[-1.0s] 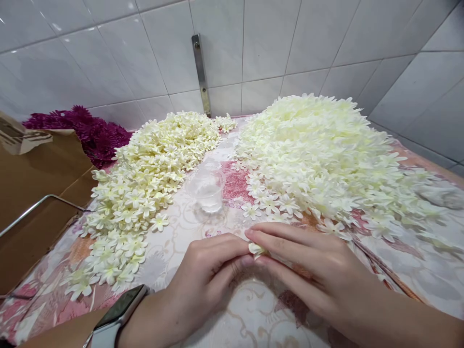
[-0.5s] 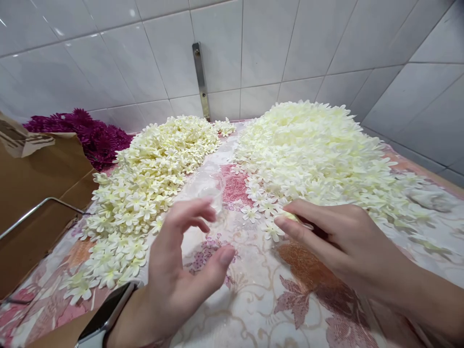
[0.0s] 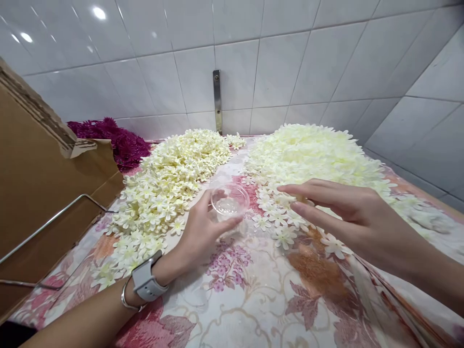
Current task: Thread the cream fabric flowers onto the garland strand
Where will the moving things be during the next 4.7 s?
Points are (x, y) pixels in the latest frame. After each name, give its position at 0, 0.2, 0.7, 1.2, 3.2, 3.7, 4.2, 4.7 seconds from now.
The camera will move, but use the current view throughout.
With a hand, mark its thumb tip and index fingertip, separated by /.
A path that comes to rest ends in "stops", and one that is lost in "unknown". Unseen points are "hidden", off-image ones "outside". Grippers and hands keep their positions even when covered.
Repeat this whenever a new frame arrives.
small clear plastic cup: (230, 206) (244, 226) (246, 241) (241, 241) (238, 226) (232, 221) (228, 220) (225, 216)
layered cream fabric flower: (302, 200) (270, 211) hidden hidden hidden (234, 218) hidden hidden
left hand: (242, 215)/(229, 195) (254, 240)/(244, 207) (249, 256)/(253, 226) (248, 255)/(252, 228) (248, 242)/(249, 222) (249, 235)/(243, 215) (244, 232)/(239, 217) (242, 229)/(237, 213)
right hand: (295, 204)/(278, 200) (272, 217)/(268, 207) (249, 251)/(242, 262) (236, 261)/(236, 257) unknown

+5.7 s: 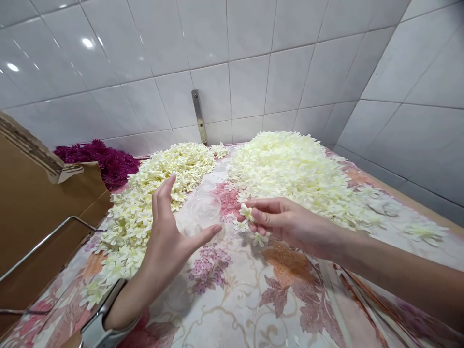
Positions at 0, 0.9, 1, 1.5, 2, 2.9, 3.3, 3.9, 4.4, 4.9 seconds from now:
layered cream fabric flower: (246, 213) (267, 259) (267, 260) (267, 245) (271, 241) (261, 253) (260, 248) (258, 259) (258, 251) (257, 256)
left hand: (219, 224)/(182, 178) (265, 252)/(261, 281) (262, 251)/(254, 279) (251, 237)/(257, 251) (251, 234)/(256, 247) (263, 250)/(272, 260) (266, 257)/(268, 260) (259, 261)/(258, 266) (261, 252)/(262, 263) (259, 252)/(257, 264)
right hand: (246, 216)/(244, 226) (264, 258)/(274, 276) (262, 258)/(276, 279) (264, 244)/(275, 262) (264, 240)/(287, 260) (261, 255)/(251, 243) (268, 247)/(270, 265) (267, 244)/(275, 264) (260, 250)/(268, 261) (271, 226)/(278, 238)

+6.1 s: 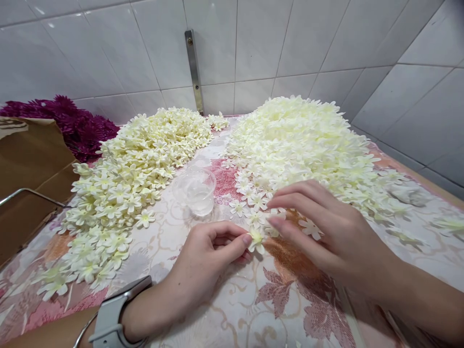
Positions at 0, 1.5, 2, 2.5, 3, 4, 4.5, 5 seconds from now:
layered cream fabric flower: (256, 241) (258, 241) (255, 240) (247, 234) (248, 229) (256, 239) (257, 231) (261, 247)
cream fabric flower: hidden hidden hidden (274, 247) (278, 221) (263, 243) (259, 235) (262, 255)
left hand: (258, 238)/(261, 251) (272, 254)/(262, 246) (261, 242)/(255, 241) (252, 239)/(244, 232) (254, 233)/(246, 229) (262, 240)/(255, 235) (254, 235)/(258, 234) (262, 251)/(261, 255)
right hand: (274, 220)/(270, 218) (264, 237)/(281, 264) (266, 231)/(279, 258) (288, 196)/(313, 215) (281, 218)/(282, 229) (262, 244)/(267, 248) (270, 228)/(270, 243) (257, 260)/(283, 273)

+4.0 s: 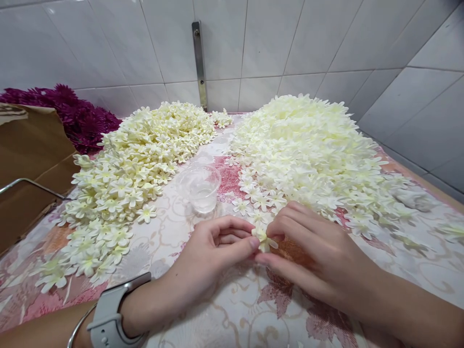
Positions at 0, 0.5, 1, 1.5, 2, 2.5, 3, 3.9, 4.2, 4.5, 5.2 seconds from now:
layered cream fabric flower: (261, 238) (262, 230) (266, 247) (256, 239) (255, 242) (254, 231) (257, 236) (255, 233) (246, 223) (241, 233) (238, 233)
cream fabric flower: (269, 243) (266, 234) (268, 254) (260, 242) (267, 242) (270, 229) (275, 223) (275, 225) (272, 228) (265, 244) (263, 247)
left hand: (267, 239)/(260, 234) (260, 234)/(263, 233) (268, 250)/(267, 255) (275, 257)/(260, 250) (249, 255)/(247, 262) (264, 240)/(256, 244) (263, 243)/(254, 248) (264, 243)/(255, 244) (265, 243)/(246, 221) (276, 239)/(257, 238) (274, 241)/(255, 240)
right hand: (267, 243)/(271, 248) (275, 227)/(275, 242) (262, 260)/(289, 273) (266, 239)/(270, 260) (269, 228)/(278, 246) (282, 220)/(278, 224) (276, 216)/(294, 242) (279, 216)/(297, 234) (273, 226)/(295, 245) (259, 252)/(275, 267) (264, 242)/(274, 251)

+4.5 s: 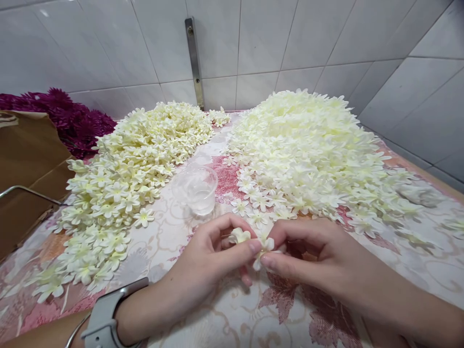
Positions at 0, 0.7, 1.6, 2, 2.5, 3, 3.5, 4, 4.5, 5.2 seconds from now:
layered cream fabric flower: (239, 237) (236, 237) (222, 236) (237, 262) (237, 267) (232, 261) (239, 261) (228, 258) (226, 256) (230, 248)
cream fabric flower: (264, 248) (262, 253) (270, 240) (266, 253) (263, 262) (259, 257) (262, 253) (260, 256) (266, 247) (265, 242)
left hand: (275, 244)/(256, 242) (274, 245)/(254, 244) (252, 232)/(242, 242) (266, 259)/(266, 262) (254, 262)/(258, 276) (245, 257)/(253, 266) (260, 265)/(262, 282) (243, 264)/(245, 278) (239, 263)/(240, 274) (245, 249)/(253, 262)
right hand: (259, 256)/(275, 271) (263, 246)/(274, 255) (273, 244)/(285, 253) (266, 260)/(273, 279) (274, 265)/(276, 283) (262, 267)/(272, 276) (265, 262)/(273, 283) (280, 263)/(289, 276) (289, 253)/(301, 268) (279, 230)/(281, 238)

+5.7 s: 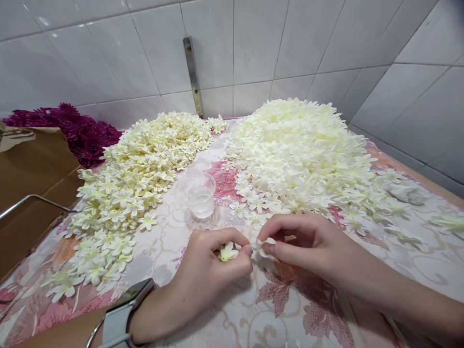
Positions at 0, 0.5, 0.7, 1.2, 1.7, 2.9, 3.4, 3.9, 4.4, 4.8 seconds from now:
layered cream fabric flower: (228, 252) (237, 233) (246, 227) (247, 228) (248, 230) (250, 240) stops
cream fabric flower: hidden (278, 215) (278, 215) (276, 194) (252, 223) (257, 240) (274, 221) (271, 218) (271, 224) (275, 226)
left hand: (244, 253)/(253, 263) (244, 216)/(247, 221) (252, 230)/(246, 212) (252, 226)/(242, 218) (255, 236)/(243, 228) (249, 249)/(248, 239) (246, 243)/(242, 228) stops
right hand: (262, 246)/(258, 254) (289, 195)/(289, 195) (289, 199)/(281, 199) (286, 201)/(279, 202) (255, 235)/(261, 242) (261, 243)/(257, 254) (276, 223)/(265, 224) (273, 221)/(258, 209) (265, 222)/(281, 244) (266, 216)/(307, 231)

